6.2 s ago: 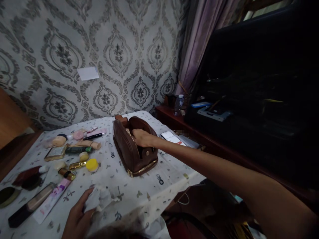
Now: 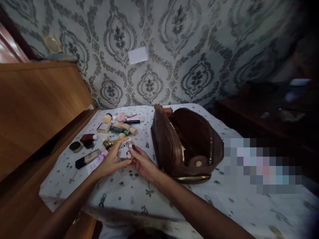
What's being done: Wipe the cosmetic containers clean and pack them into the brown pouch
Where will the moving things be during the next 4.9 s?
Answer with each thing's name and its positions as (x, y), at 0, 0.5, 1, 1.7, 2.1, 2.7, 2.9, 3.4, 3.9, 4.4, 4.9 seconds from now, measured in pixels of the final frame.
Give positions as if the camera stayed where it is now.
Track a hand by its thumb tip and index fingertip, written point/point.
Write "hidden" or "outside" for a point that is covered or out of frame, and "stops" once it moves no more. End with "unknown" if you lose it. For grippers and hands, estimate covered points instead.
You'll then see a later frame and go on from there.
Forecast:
white wipe: (123, 152) (122, 158) (116, 157) (119, 158) (118, 157) (118, 154) (120, 155) (122, 155) (126, 155) (128, 151) (128, 152)
round pink jar with clear lid: (129, 149) (129, 153) (124, 153) (126, 155) (126, 158) (128, 155) (129, 158) (130, 156) (135, 153) (137, 151) (136, 150)
left hand: (131, 159)/(128, 139) (131, 163)/(129, 146) (124, 159)/(124, 145) (130, 166)/(128, 145) (124, 157)/(128, 148) (127, 160)/(127, 144) (128, 158)/(128, 148) (125, 157)/(128, 147) (123, 159)/(131, 150) (122, 159)/(132, 153) (122, 159)/(131, 155)
right hand: (130, 149)/(127, 147) (126, 153)/(128, 148) (124, 155)/(125, 148) (131, 146)/(126, 153) (126, 151)/(127, 152) (127, 149)/(128, 154) (128, 150)/(128, 151) (125, 163)/(124, 145) (126, 158)/(132, 142) (131, 159)/(134, 141) (132, 157)/(132, 140)

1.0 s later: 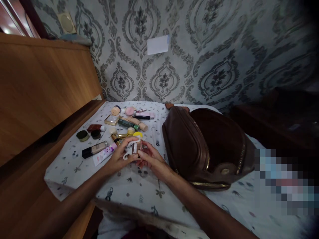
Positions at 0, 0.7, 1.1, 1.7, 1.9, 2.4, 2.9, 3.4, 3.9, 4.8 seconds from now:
white wipe: (128, 152) (130, 153) (130, 152) (129, 148) (131, 150) (134, 151) (138, 151) (140, 147) (140, 148) (137, 158)
round pink jar with clear lid: (137, 149) (138, 151) (139, 154) (141, 152) (141, 155) (142, 153) (147, 150) (148, 148) stops
left hand: (137, 155)/(137, 140) (142, 164)/(141, 140) (137, 153)/(141, 144) (140, 157)/(139, 140) (140, 154)/(140, 143) (137, 153)/(141, 143) (135, 155)/(145, 147) (134, 155)/(146, 150) (134, 154)/(143, 152) (135, 158)/(144, 157)
right hand: (138, 151)/(137, 143) (146, 142)/(137, 148) (141, 147)/(138, 147) (141, 145)/(139, 150) (141, 146)/(140, 147) (137, 159)/(137, 140) (137, 153)/(143, 138) (141, 155)/(146, 137) (143, 154)/(144, 135) (143, 148)/(149, 136)

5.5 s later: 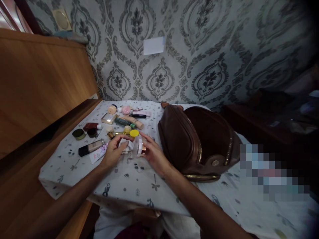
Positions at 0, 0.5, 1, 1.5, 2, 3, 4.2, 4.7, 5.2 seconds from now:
white wipe: (126, 146) (128, 149) (124, 145) (140, 144) (137, 140) (126, 147) (137, 149) (124, 146) (142, 158)
round pink jar with clear lid: (140, 147) (139, 145) (137, 150) (143, 150) (142, 147) (136, 151) (140, 144) (134, 154) (177, 121)
left hand: (129, 142)/(130, 139) (132, 147)/(133, 146) (129, 142)/(130, 140) (134, 154)/(139, 152) (129, 146)/(132, 144) (130, 146)/(132, 145) (128, 155)/(134, 158) (127, 145)/(130, 143) (139, 150)/(138, 149)
right hand: (141, 141)/(138, 133) (141, 140)/(140, 138) (140, 139)/(136, 144) (140, 141)/(139, 141) (144, 138)/(138, 138) (133, 159)/(136, 146) (134, 155)/(140, 139) (128, 168)/(134, 143) (173, 136)/(175, 102)

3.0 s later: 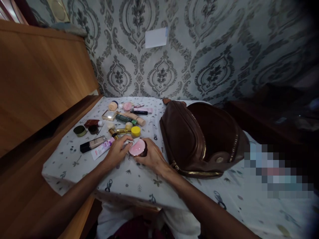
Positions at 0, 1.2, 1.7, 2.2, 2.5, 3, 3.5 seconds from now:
white wipe: (128, 143) (140, 145) (126, 143) (144, 155) (147, 160) (144, 160) (144, 161)
round pink jar with clear lid: (138, 148) (142, 141) (136, 151) (183, 116) (204, 108) (190, 104) (190, 104)
left hand: (132, 143)/(133, 141) (131, 151)/(136, 155) (129, 142)/(131, 139) (141, 146)/(140, 146) (146, 153)/(144, 151) (141, 152)/(141, 150) (140, 153)/(139, 150)
right hand: (135, 155)/(138, 143) (136, 152)/(142, 136) (130, 164)/(136, 140) (177, 133)/(181, 96) (205, 118)/(200, 104) (192, 116)/(188, 109) (190, 116)/(188, 112)

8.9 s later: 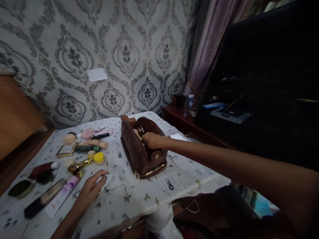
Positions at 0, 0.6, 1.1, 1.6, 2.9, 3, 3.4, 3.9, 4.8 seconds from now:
white wipe: (112, 182) (102, 184) (56, 169) (53, 164) (94, 163) (93, 162) (88, 171) (94, 168) (99, 170)
square gold glitter compact: (66, 150) (66, 150) (63, 149) (60, 149) (97, 174) (97, 174) (97, 174) (98, 176) (103, 176)
left hand: (107, 176)/(110, 175) (94, 180)/(101, 177) (64, 147)/(62, 145) (66, 142)/(61, 143) (91, 166)/(97, 160) (90, 165)/(96, 161) (90, 165)/(93, 169) (92, 168)/(96, 168) (96, 178)/(105, 168)
right hand: (143, 143)/(144, 141) (137, 131)/(137, 135) (90, 180)/(86, 183) (95, 175)/(95, 176) (96, 186)/(98, 168) (96, 185)/(98, 167) (96, 189)/(100, 160) (96, 193)/(99, 170) (97, 191)/(101, 170)

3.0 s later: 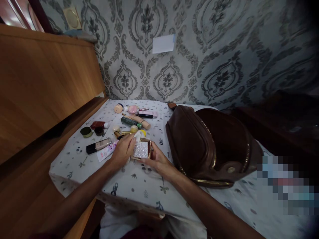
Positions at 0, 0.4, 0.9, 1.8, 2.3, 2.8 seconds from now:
white wipe: (138, 136) (132, 143) (137, 142) (143, 147) (131, 142) (133, 153)
left hand: (135, 138)/(140, 137) (136, 138)/(136, 143) (136, 142)/(138, 143) (140, 154)/(149, 148) (132, 147)/(137, 143) (131, 157)/(136, 148)
right hand: (140, 160)/(142, 144) (140, 164)/(144, 137) (137, 166)/(142, 147) (137, 165)/(143, 147) (140, 158)/(147, 143) (142, 157)/(149, 140)

